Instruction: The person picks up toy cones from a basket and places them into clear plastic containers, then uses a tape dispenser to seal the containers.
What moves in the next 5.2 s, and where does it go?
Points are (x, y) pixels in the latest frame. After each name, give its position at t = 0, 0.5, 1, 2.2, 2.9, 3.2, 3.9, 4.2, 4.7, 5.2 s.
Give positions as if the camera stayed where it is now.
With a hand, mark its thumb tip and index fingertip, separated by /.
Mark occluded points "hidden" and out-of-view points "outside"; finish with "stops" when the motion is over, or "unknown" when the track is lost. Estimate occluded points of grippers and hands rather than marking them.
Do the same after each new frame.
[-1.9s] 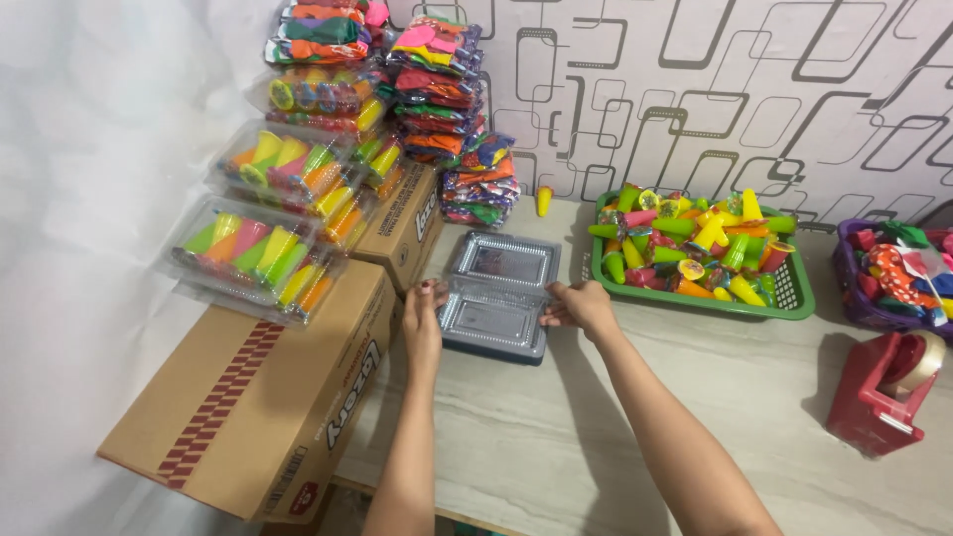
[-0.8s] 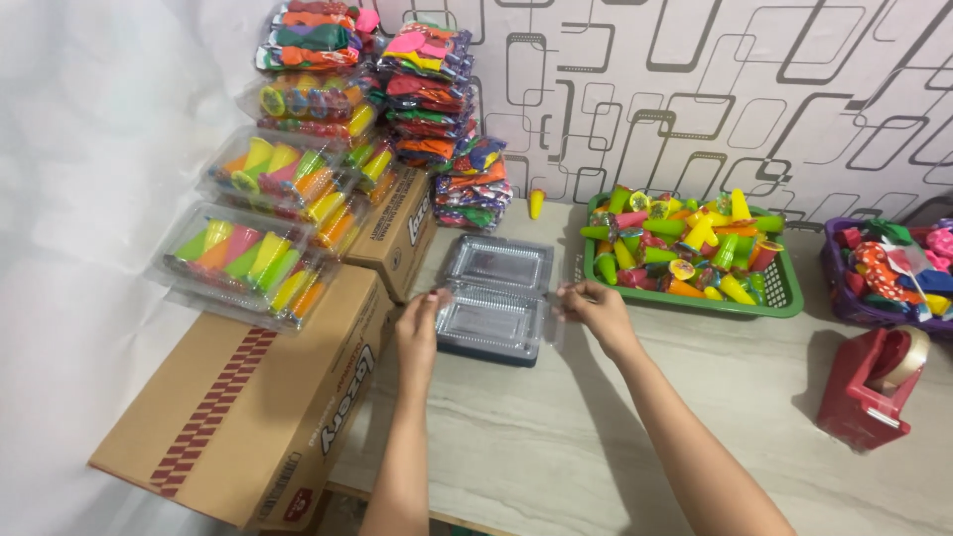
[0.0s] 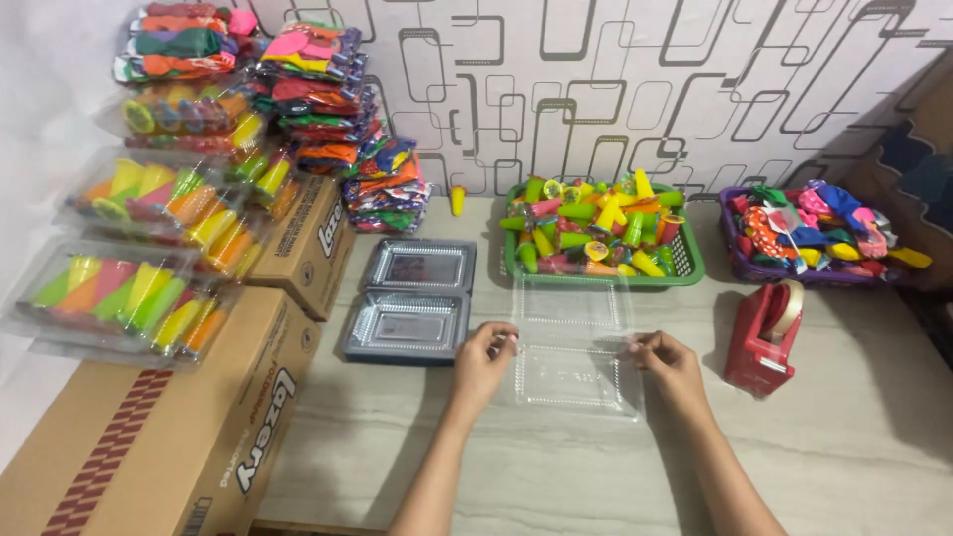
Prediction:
clear plastic clamshell container: (573, 342) (582, 355) stops
green toy cone: (575, 240) (575, 240) (575, 240) (575, 240) (575, 240) (575, 240) (575, 240) (586, 241) (586, 310) (564, 385)
left hand: (513, 340)/(517, 333) (523, 352)/(524, 350) (526, 358)/(524, 357) (525, 356)/(529, 338) (526, 345)/(525, 324) (543, 291)/(544, 269) (562, 249)/(562, 226) (562, 251)/(566, 225) (563, 322)/(565, 295) (551, 371)/(561, 355)
right hand: (625, 346)/(635, 359) (638, 358)/(643, 342) (639, 356)/(638, 355) (633, 351)/(630, 342) (645, 341)/(648, 328) (639, 299)/(635, 289) (594, 253)/(600, 241) (603, 257)/(602, 246) (601, 313)/(608, 304) (563, 411)/(575, 404)

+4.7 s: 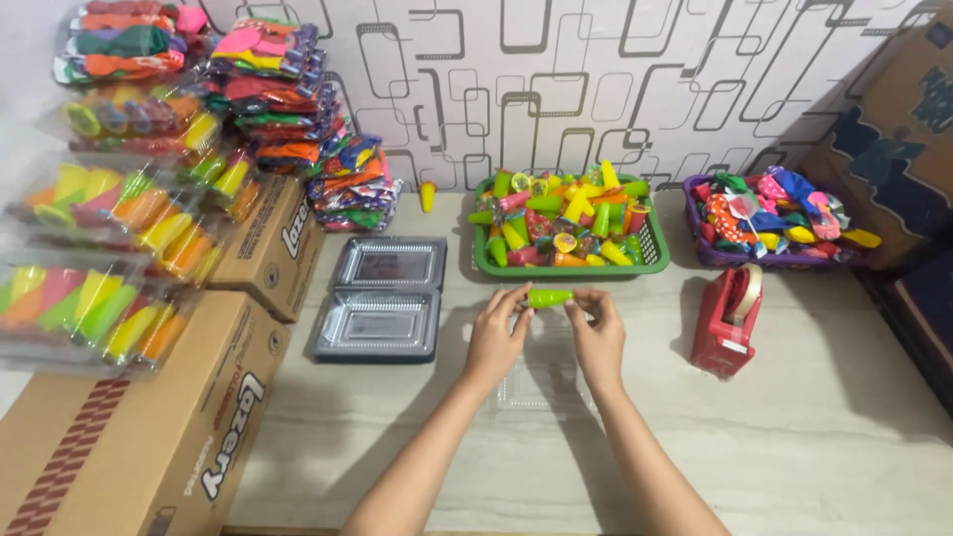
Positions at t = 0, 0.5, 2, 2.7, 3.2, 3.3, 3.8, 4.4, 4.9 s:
clear plastic clamshell container: (542, 345) (542, 345) (542, 345) (542, 345) (545, 346) (545, 348) (544, 350) (542, 349) (552, 322)
green toy cone: (549, 298) (533, 372) (514, 373) (513, 376) (510, 383) (509, 384) (504, 393) (499, 393) (512, 361)
left hand: (530, 311)/(531, 284) (521, 360)/(530, 344) (516, 408)/(504, 374) (494, 357)/(496, 343) (489, 346)/(490, 328) (489, 345)/(489, 331) (485, 347)/(480, 324) (481, 347)/(483, 331) (489, 322)/(488, 301)
right hand: (568, 301)/(575, 292) (534, 399)/(546, 391) (530, 373)/(527, 365) (520, 418)/(523, 377) (521, 427)/(521, 382) (520, 430)/(520, 383) (517, 432)/(515, 389) (511, 431)/(508, 397) (526, 391)/(522, 363)

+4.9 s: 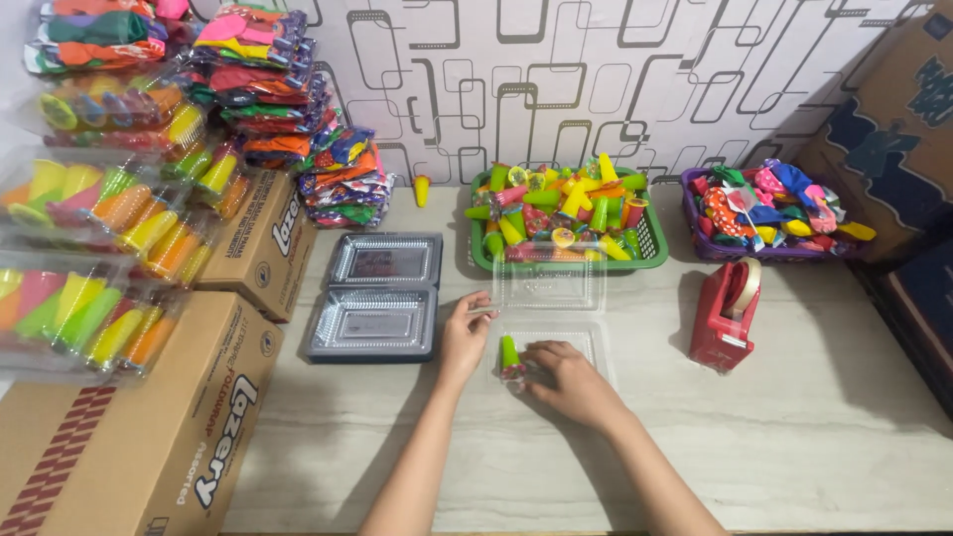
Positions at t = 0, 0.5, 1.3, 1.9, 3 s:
left hand: (486, 318)/(486, 296) (510, 378)/(510, 340) (501, 362)/(506, 345) (498, 360)/(503, 345) (567, 208)/(559, 228)
right hand: (526, 387)/(521, 359) (524, 371)/(523, 351) (520, 372)/(519, 353) (525, 366)/(524, 349) (602, 223)/(587, 235)

